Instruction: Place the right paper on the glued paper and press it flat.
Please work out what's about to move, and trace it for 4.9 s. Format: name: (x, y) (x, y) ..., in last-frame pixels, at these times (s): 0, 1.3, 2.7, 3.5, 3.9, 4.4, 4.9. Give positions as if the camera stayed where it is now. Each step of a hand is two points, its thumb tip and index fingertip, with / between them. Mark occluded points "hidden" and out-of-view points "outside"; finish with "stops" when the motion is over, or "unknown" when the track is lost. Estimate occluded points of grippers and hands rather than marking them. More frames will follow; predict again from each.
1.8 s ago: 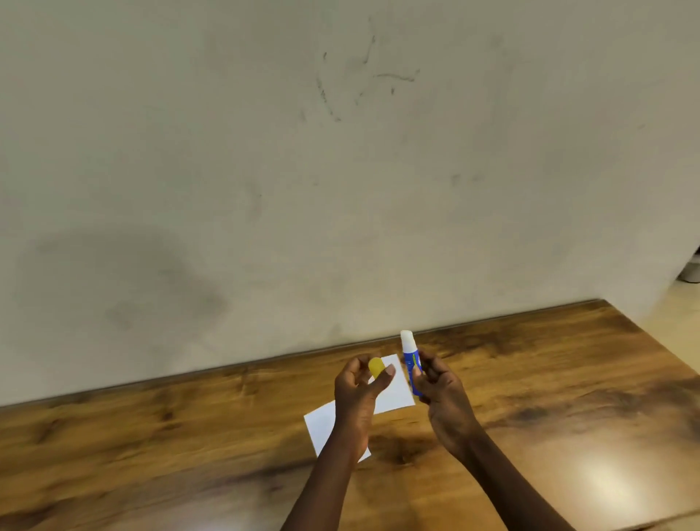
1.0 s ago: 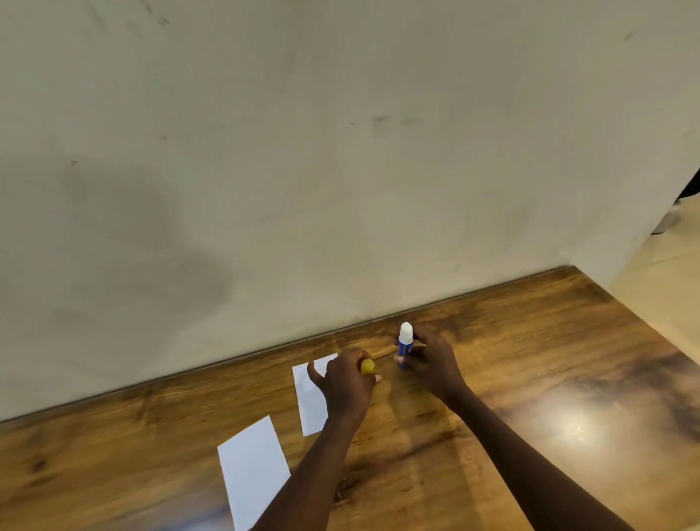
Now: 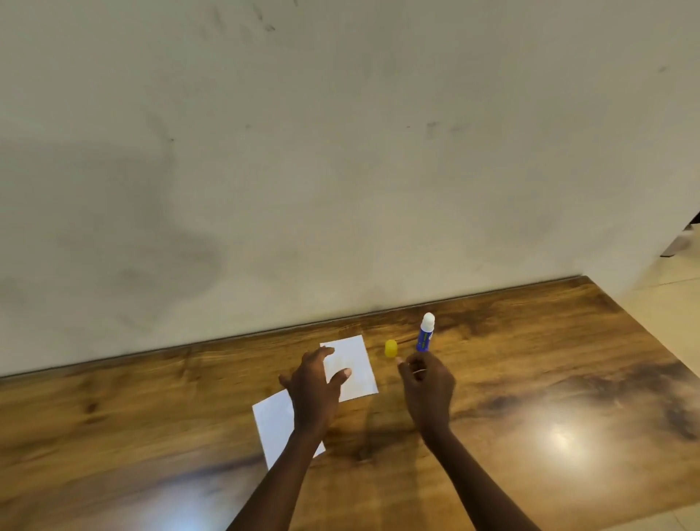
white paper sheet: (352, 367) (322, 363) (288, 421) (290, 424) stops
left hand: (348, 365)/(329, 346) (264, 392)/(256, 384) (270, 443)/(255, 411) (273, 446)/(258, 414) stops
right hand: (399, 360)/(404, 361) (335, 364)/(339, 373) (300, 413)/(308, 415) (300, 416)/(309, 415) (298, 421)/(308, 420) (300, 421)/(322, 417) (303, 432)/(316, 427)

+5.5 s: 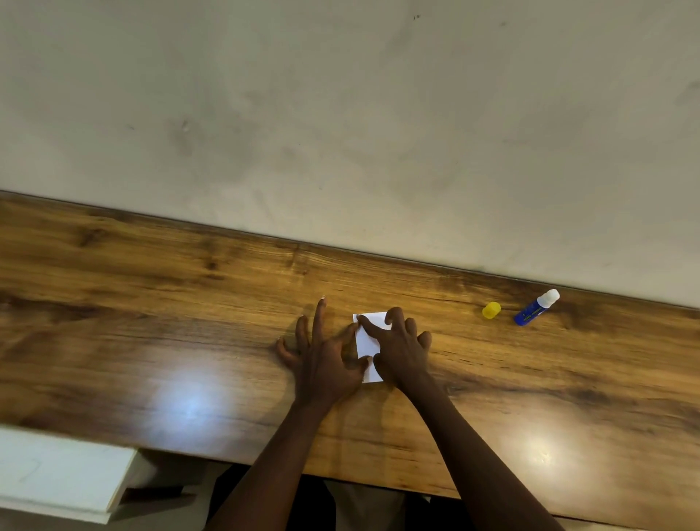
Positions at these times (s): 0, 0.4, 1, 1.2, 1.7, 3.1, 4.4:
white paper sheet: (374, 346) (374, 346) (374, 346) (374, 346) (374, 346) (388, 346) (405, 313)
left hand: (368, 357)/(356, 322) (368, 357)/(356, 323) (369, 357)/(355, 322) (369, 357)/(355, 322) (369, 357)/(355, 322) (356, 336)/(354, 318) (382, 375)/(369, 353)
right hand: (377, 348)/(367, 308) (383, 341)/(395, 305) (393, 389)/(409, 350) (390, 393)/(410, 357) (347, 406)/(365, 368) (370, 371)/(377, 348) (418, 316)/(432, 313)

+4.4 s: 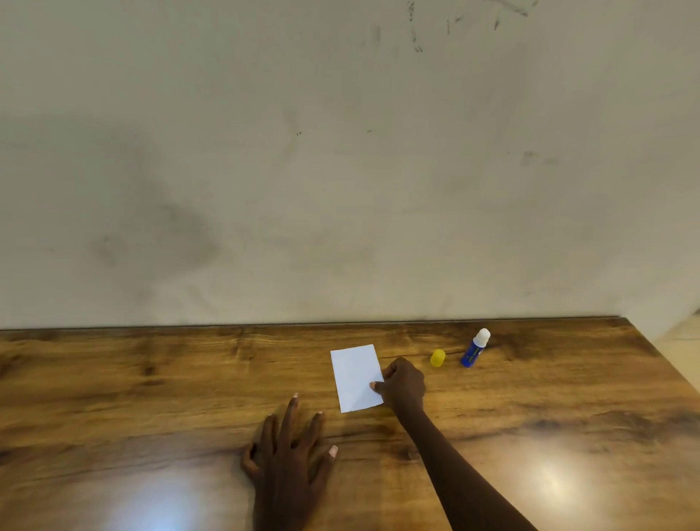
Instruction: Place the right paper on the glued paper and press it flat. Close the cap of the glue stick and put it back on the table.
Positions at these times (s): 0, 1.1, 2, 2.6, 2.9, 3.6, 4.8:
blue glue stick: (475, 348) (475, 348) (475, 348) (477, 346) (480, 340) (429, 241) (429, 141)
yellow glue cap: (437, 358) hidden (471, 344) (539, 355) (528, 341) (465, 355) hidden
left hand: (338, 455)/(325, 431) (351, 443)/(329, 433) (406, 404)/(379, 371) (487, 354)/(471, 345) (491, 339)/(477, 332) (429, 223)/(450, 225) (438, 122)/(440, 136)
right hand: (371, 378)/(384, 372) (434, 365)/(426, 336) (467, 345)/(468, 332) (525, 356)/(528, 342) (515, 343)/(518, 334) (454, 256)/(412, 299) (405, 190)/(397, 204)

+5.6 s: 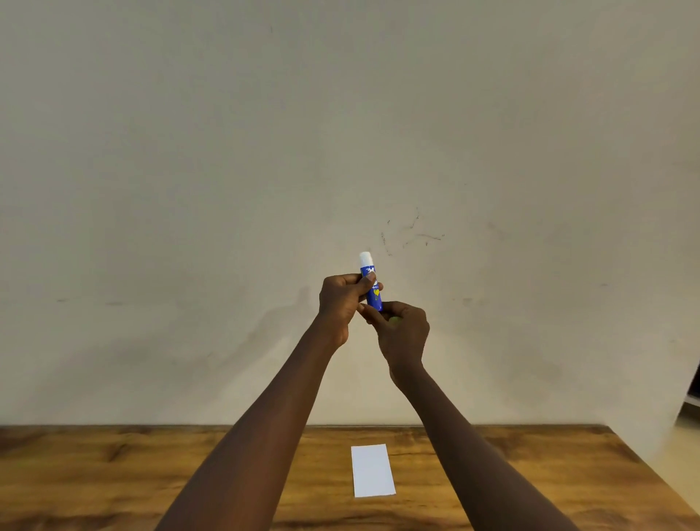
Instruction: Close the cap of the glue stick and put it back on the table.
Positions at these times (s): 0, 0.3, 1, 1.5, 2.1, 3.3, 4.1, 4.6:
blue glue stick: (371, 281) (374, 280) (366, 275) (361, 284) (360, 284) (356, 281) (394, 388) (418, 431)
yellow glue cap: (394, 321) (395, 319) (397, 316) (398, 280) (378, 254) (370, 268) (399, 369) (422, 418)
left hand: (372, 276)/(374, 278) (376, 273)/(379, 275) (367, 270)/(368, 271) (364, 277)/(363, 277) (363, 277)/(364, 275) (365, 282)/(353, 289) (363, 419)/(341, 400) (357, 445)/(336, 426)
right hand: (360, 303)/(369, 309) (364, 301)/(378, 306) (365, 298)/(371, 298) (393, 274)/(393, 265) (374, 259)/(382, 248) (363, 280)/(375, 273) (392, 382)/(399, 366) (418, 431)/(422, 418)

